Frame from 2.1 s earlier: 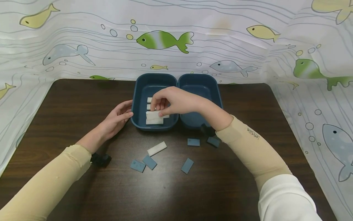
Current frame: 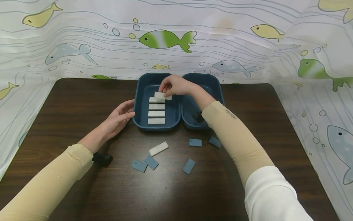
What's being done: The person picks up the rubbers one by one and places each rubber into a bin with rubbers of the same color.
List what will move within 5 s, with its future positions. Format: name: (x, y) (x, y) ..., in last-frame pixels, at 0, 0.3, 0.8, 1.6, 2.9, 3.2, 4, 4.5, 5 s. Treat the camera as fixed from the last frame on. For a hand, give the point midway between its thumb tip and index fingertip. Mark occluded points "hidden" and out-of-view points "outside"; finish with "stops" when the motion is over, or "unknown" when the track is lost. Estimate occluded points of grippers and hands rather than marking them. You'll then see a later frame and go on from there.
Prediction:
right hand: (159, 94) (158, 91) (156, 90) (153, 90) (153, 90) (153, 91) (153, 89) (153, 83) (148, 84)

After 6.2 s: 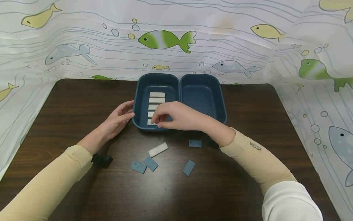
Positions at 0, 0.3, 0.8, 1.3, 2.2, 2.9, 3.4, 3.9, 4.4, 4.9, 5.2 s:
right hand: (152, 126) (152, 134) (154, 144) (154, 153) (152, 153) (151, 152) (151, 152) (152, 153) (153, 153) (152, 156) (150, 156)

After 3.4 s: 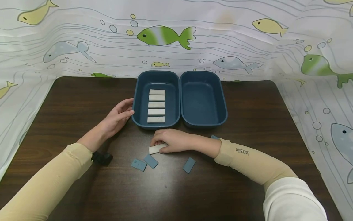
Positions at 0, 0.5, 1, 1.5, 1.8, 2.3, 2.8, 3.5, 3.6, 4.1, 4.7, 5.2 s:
white rectangular rubber: (158, 148) (158, 150) (158, 151) (158, 153) (156, 153) (155, 146) (156, 139) (160, 117) (161, 114) (163, 104) (162, 96) (162, 94)
right hand: (151, 150) (151, 151) (152, 151) (152, 154) (150, 154) (148, 147) (150, 139) (155, 117) (156, 114) (157, 103) (156, 95) (155, 93)

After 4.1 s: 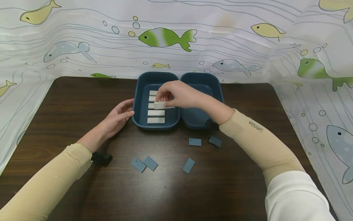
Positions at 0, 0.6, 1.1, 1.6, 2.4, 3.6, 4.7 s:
white rectangular rubber: (164, 105) (163, 97) (162, 95) (164, 95) (160, 90) (158, 86) (158, 87)
right hand: (157, 104) (156, 95) (156, 93) (157, 93) (154, 88) (152, 83) (151, 85)

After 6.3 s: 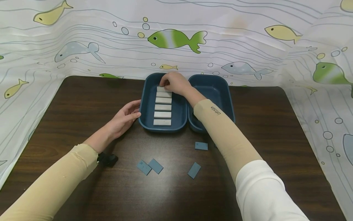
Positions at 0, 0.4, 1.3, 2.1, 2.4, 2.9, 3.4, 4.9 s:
right hand: (159, 86) (159, 85) (159, 84) (170, 79) (181, 79) (205, 86) (223, 93) (227, 110)

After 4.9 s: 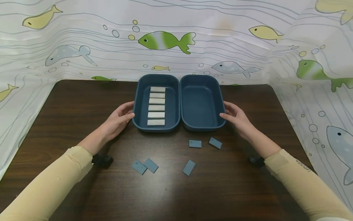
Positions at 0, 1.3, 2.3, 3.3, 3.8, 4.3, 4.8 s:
left hand: (132, 108) (132, 108) (131, 141) (138, 167) (137, 170) (136, 172) (134, 172)

